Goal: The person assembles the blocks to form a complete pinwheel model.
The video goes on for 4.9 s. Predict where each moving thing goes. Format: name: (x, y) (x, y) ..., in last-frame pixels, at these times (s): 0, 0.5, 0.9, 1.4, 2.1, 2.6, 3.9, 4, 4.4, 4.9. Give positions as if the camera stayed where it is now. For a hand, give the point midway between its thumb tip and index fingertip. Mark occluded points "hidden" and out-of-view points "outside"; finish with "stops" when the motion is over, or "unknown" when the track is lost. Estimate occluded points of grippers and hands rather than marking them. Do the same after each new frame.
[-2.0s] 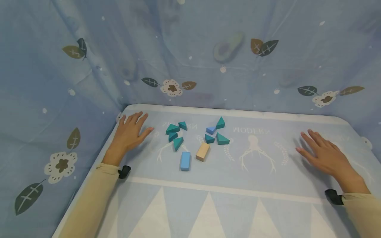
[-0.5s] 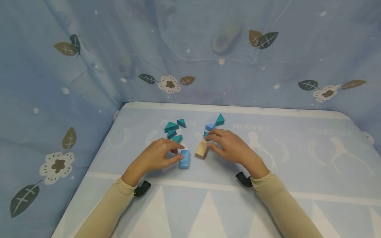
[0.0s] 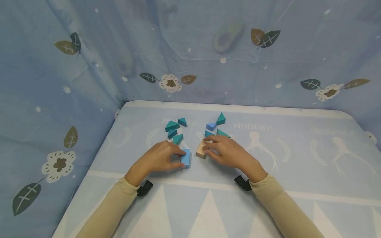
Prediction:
light blue rectangular block: (186, 158) (187, 158) (188, 158) (189, 159) (192, 160) stops
natural wood rectangular block: (202, 149) (201, 148) (200, 146) (198, 144) (196, 142) stops
left hand: (183, 162) (183, 162) (184, 163) (186, 163) (190, 163) stops
right hand: (202, 152) (201, 153) (200, 151) (200, 151) (198, 153) (197, 153) (204, 142) (206, 141) stops

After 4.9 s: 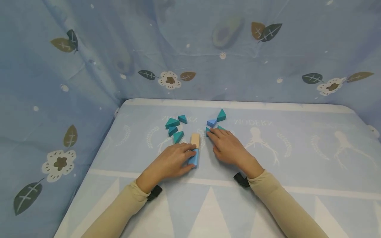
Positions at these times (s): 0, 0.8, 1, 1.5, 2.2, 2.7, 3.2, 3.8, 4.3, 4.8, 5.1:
small teal triangular block: (208, 132) (201, 128) (200, 128) (197, 129) stops
right hand: (209, 139) (200, 135) (199, 135) (195, 136) (193, 137) (192, 137) (192, 138) (193, 139) (207, 133) (218, 137) (217, 139)

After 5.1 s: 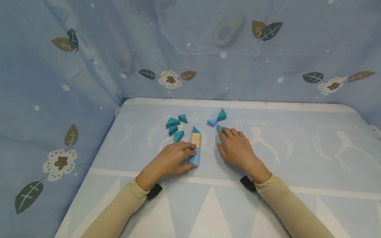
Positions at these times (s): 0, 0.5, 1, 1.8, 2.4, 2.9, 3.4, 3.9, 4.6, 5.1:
large teal triangular block: (220, 128) (216, 128) (213, 130) (210, 128) (206, 127) (204, 127) (200, 127) stops
right hand: (217, 138) (215, 138) (213, 138) (210, 138) (207, 134) (204, 134) (202, 135) (200, 136) (200, 136) (198, 138)

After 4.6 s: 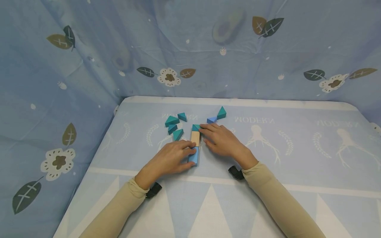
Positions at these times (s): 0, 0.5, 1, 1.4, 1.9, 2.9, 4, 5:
small blue triangular block: (212, 120) (212, 120) (212, 120) (212, 120) (212, 120) (209, 121) (205, 121) (201, 122)

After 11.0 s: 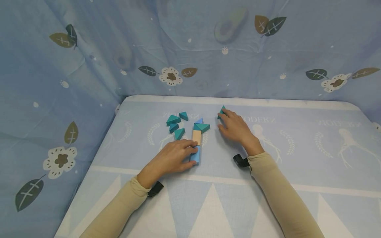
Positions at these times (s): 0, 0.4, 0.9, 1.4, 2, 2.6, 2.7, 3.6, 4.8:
large teal triangular block: (222, 111) (221, 111) (220, 111) (220, 111) (219, 111) hidden hidden (213, 111) (211, 111)

